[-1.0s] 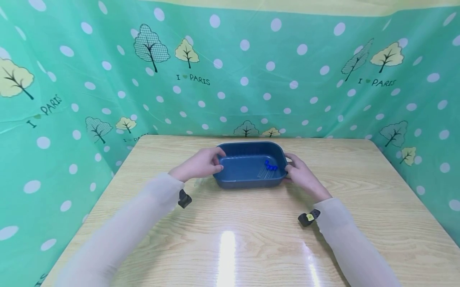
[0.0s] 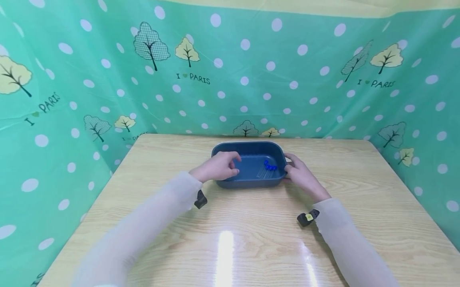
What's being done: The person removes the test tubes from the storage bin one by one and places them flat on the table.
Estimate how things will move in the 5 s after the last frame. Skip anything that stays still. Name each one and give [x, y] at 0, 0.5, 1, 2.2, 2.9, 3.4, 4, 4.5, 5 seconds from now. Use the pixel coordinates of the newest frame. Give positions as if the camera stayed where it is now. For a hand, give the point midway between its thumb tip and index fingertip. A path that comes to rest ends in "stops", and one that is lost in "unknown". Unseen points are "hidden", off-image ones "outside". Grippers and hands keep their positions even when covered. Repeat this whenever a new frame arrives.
left hand: [237, 167] [243, 166] [250, 167] [258, 168] [262, 168] [261, 166] stops

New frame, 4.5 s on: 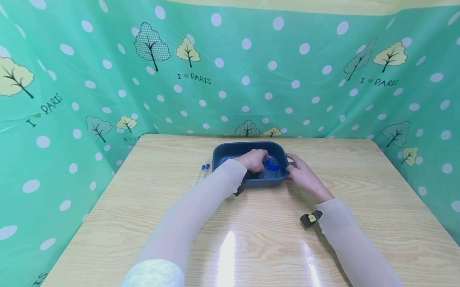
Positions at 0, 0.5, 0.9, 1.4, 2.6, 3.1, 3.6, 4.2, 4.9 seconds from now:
clear test tube with blue cap: [264, 168] [264, 168] [264, 168] [264, 168] [262, 169] [260, 169] [255, 170] [250, 168] [247, 165]
left hand: [265, 165] [266, 164] [265, 164] [263, 163] [263, 165] [262, 165] [258, 166] [252, 166] [248, 163]

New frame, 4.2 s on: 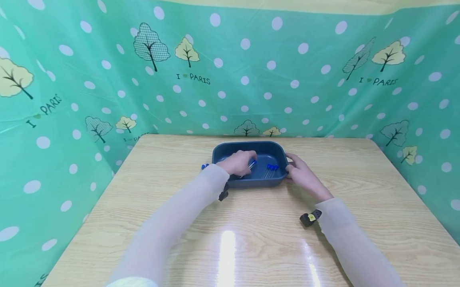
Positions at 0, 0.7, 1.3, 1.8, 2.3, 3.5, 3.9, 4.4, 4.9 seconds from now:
clear test tube with blue cap: [249, 167] [246, 164] [244, 164] [238, 161] [232, 162] [215, 161] [211, 162] [205, 163] [200, 164]
left hand: [252, 165] [247, 163] [245, 163] [239, 162] [233, 160] [214, 159] [210, 160] [204, 162] [200, 163]

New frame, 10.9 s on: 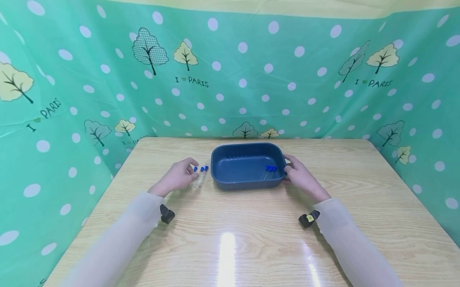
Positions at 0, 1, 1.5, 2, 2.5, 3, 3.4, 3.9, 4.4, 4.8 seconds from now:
left hand: [194, 171] [209, 167] [215, 166] [222, 165] [229, 165] [236, 164] [242, 165] [248, 167] [256, 167] [259, 169]

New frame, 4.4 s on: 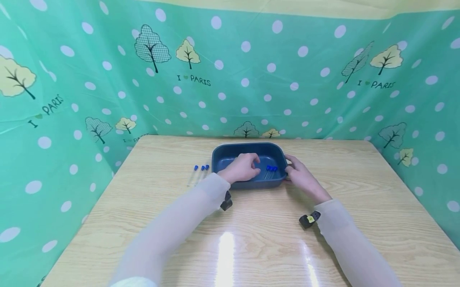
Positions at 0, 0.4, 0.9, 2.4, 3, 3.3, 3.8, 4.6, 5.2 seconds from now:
left hand: [257, 167] [260, 169] [262, 168] [267, 170] [267, 169] [266, 170] [261, 171] stops

